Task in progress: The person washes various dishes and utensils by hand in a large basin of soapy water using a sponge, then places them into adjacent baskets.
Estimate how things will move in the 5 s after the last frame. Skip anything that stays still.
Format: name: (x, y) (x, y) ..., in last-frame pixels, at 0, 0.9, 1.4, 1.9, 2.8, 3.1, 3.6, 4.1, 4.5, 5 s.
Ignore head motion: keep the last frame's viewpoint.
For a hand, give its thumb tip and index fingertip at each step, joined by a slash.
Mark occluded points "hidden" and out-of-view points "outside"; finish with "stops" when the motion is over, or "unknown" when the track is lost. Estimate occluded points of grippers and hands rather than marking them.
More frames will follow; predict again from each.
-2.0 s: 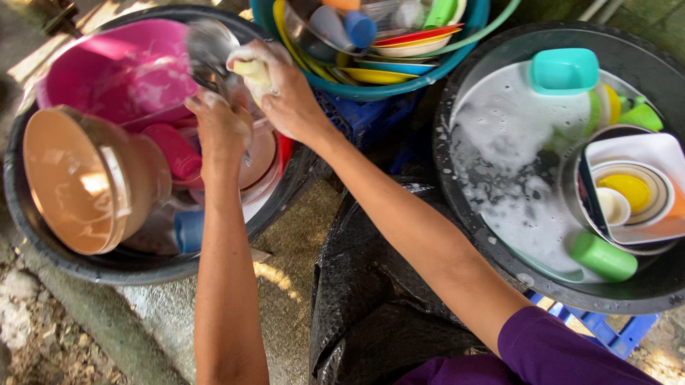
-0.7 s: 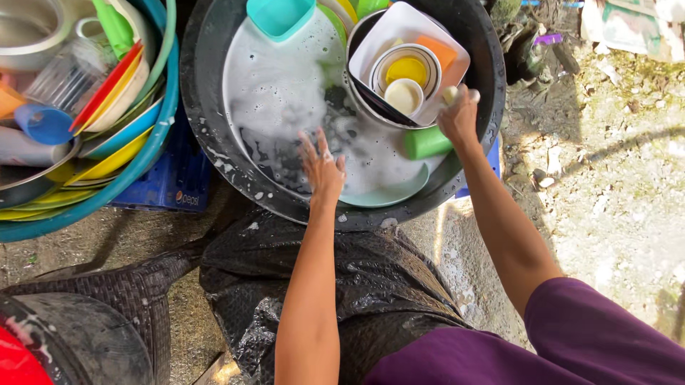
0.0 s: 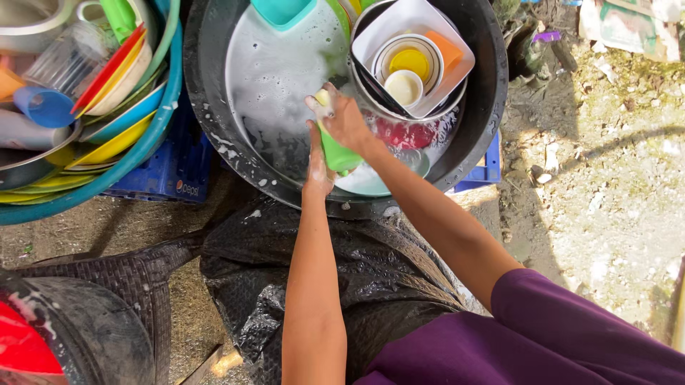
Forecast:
yellow round sponge: (322, 101) (315, 149) (319, 109) (339, 155) (333, 162) (341, 183) (344, 138) (364, 165) (333, 195) (339, 165)
green plastic cup with spout: (339, 148) (301, 144) (321, 143) (317, 139) (341, 191) (344, 180) (340, 155) (347, 168) (334, 163) (332, 171)
left hand: (309, 128)/(332, 128) (286, 138)/(312, 146) (284, 139)/(311, 131) (289, 134)/(306, 146) (301, 141)/(324, 150) (307, 136)/(326, 154) (321, 139)/(331, 141) (333, 143)/(344, 154) (304, 141)/(321, 134) (317, 144)/(340, 147)
right hand: (319, 118)/(320, 91) (318, 145)/(321, 117) (310, 104)/(309, 95) (342, 145)/(336, 135) (342, 179)/(327, 158) (342, 199)/(362, 186) (337, 152)/(338, 151) (371, 176)/(374, 177) (326, 206)/(328, 181) (348, 194)/(346, 189)

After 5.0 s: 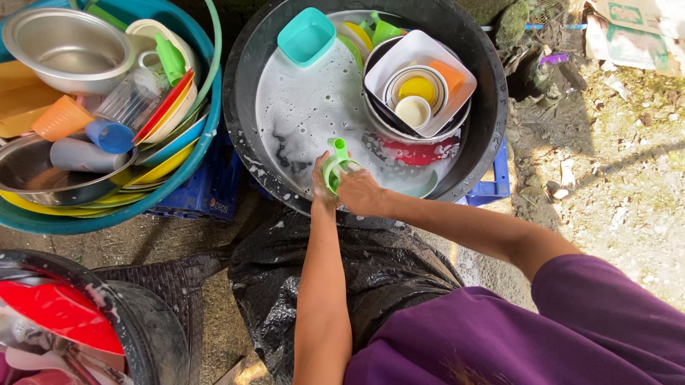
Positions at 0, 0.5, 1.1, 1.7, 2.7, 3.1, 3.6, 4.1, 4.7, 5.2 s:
yellow round sponge: (345, 171) (347, 172) (343, 144) (338, 120) (361, 132) (359, 124) (368, 141) (363, 138) (377, 131) (369, 142)
green plastic cup with spout: (337, 171) (340, 168) (339, 167) (350, 164) (366, 162) (362, 158) (371, 162) (351, 156) (367, 163) (368, 164)
left hand: (324, 153)/(345, 156) (322, 153)/(339, 163) (330, 157)/(346, 161) (323, 153)/(359, 157) (375, 181)/(350, 145) (378, 174)/(348, 143) (374, 182)/(359, 149) (373, 161)/(333, 134) (385, 173)/(362, 145) (377, 179)/(368, 156)
right hand: (355, 197)/(353, 193) (355, 199)/(347, 192) (344, 203)/(358, 191) (338, 129)/(337, 122) (352, 137)/(342, 138) (356, 136)/(338, 131) (393, 152)/(368, 148) (346, 149)/(339, 138) (367, 139)/(362, 129) (390, 164)/(372, 153)

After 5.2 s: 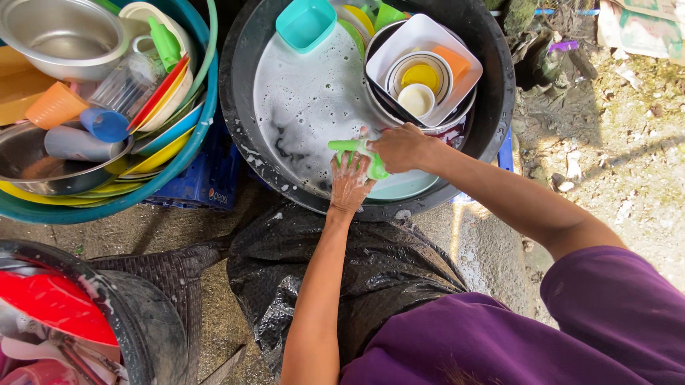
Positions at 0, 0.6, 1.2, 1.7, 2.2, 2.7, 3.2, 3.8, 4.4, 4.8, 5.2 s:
yellow round sponge: (369, 141) (362, 150) (365, 173) (361, 136) (369, 145) (375, 152) (352, 149) (356, 148) (361, 146) (362, 142) (362, 149)
green plastic cup with spout: (368, 161) (361, 161) (355, 146) (369, 163) (361, 160) (348, 149) (351, 159) (350, 159) (364, 162) (364, 162) (369, 166)
left hand: (378, 176)/(369, 153) (373, 178)/(356, 143) (372, 163)/(346, 133) (370, 176)/(355, 145) (368, 168)/(344, 140) (363, 162)/(327, 137) (366, 180)/(343, 146) (371, 177)/(353, 142) (369, 181)/(355, 147) stops
right hand: (391, 163)/(373, 151) (363, 154)/(353, 143) (354, 173)/(345, 160) (357, 151)/(334, 141) (366, 129)/(344, 131) (379, 146)/(372, 136) (363, 156)/(353, 139) (354, 161)/(355, 128) (369, 153)/(363, 142) (359, 149)/(356, 140) (376, 151)/(359, 149)

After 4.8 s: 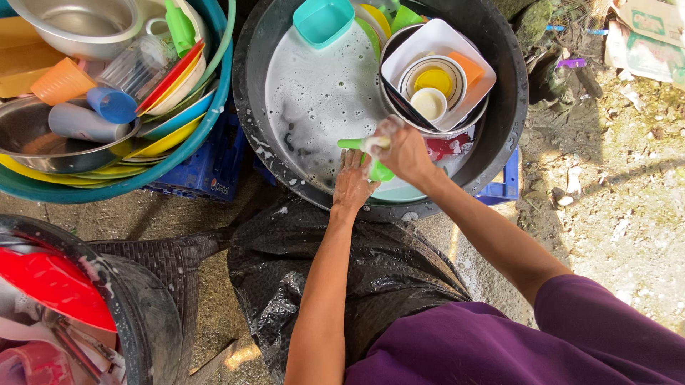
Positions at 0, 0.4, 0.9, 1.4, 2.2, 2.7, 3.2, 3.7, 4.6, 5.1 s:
yellow round sponge: (379, 142) (380, 149) (385, 151) (378, 156) (386, 156) (384, 154) (381, 164) (381, 156) (380, 166) (422, 158)
right hand: (375, 149)/(373, 140) (393, 153)/(377, 149) (380, 143)/(375, 151) (383, 169)/(380, 143) (392, 157)/(385, 150) (403, 162)/(385, 141) (381, 155)/(371, 168) (395, 160)/(395, 148) (397, 166)/(395, 151) (430, 152)/(417, 144)

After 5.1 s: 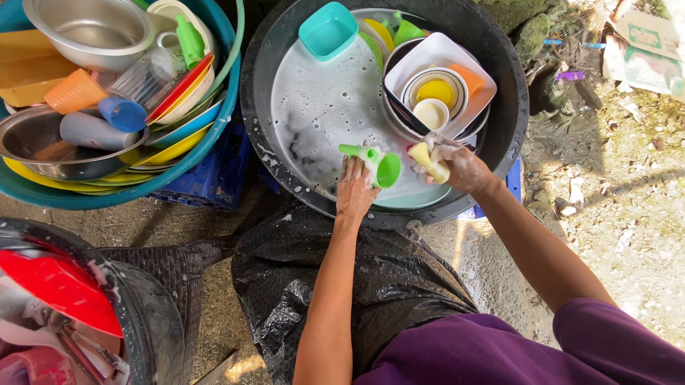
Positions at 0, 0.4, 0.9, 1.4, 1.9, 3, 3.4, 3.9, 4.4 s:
yellow round sponge: (427, 160) (425, 151) (353, 164) (247, 182) outside (367, 137) (426, 177) (409, 167) (398, 182)
green plastic cup with spout: (380, 168) (384, 161) (391, 143) (166, 142) outside hidden hidden hidden hidden
metal pot with stacked bowls and dishes: (438, 90) (438, 90) (438, 90) (438, 90) (438, 90) (438, 90) (438, 90) (433, 101) (413, 117)
left hand: (379, 191)/(370, 148) (401, 176)/(366, 135) (418, 158)/(401, 121) (222, 151)/(155, 159) outside (347, 138)/(327, 113) (336, 170)/(316, 182) (373, 175)/(368, 187) (362, 148)/(345, 144)
right hand: (435, 154)/(422, 147) (430, 145)/(418, 143) (394, 140)/(383, 120) (235, 194)/(220, 157) outside (380, 155)/(358, 122) (435, 192)/(422, 166) (410, 168)/(415, 159) (397, 187)/(392, 169)

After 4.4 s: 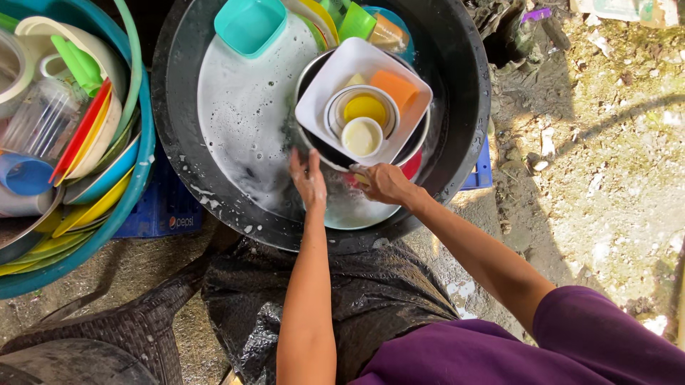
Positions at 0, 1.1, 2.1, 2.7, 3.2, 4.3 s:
yellow round sponge: (362, 179) (363, 128) (406, 147) (327, 102) (335, 170) (306, 70)
metal pot with stacked bowls and dishes: (363, 108) (254, 103) (258, 78) stops
red plastic plate: (394, 169) (326, 132) (339, 157) (333, 157) (301, 161) (308, 147)
left hand: (314, 150)/(295, 145) (283, 158)/(256, 149) (315, 165)/(301, 166) (290, 153)/(298, 150) (251, 175)/(268, 164) (257, 170)/(286, 149)
right hand: (361, 185)/(353, 165) (347, 133)/(362, 124) (389, 147)/(396, 143) (311, 102)/(328, 99) (346, 169)/(332, 171) (321, 80)/(319, 68)

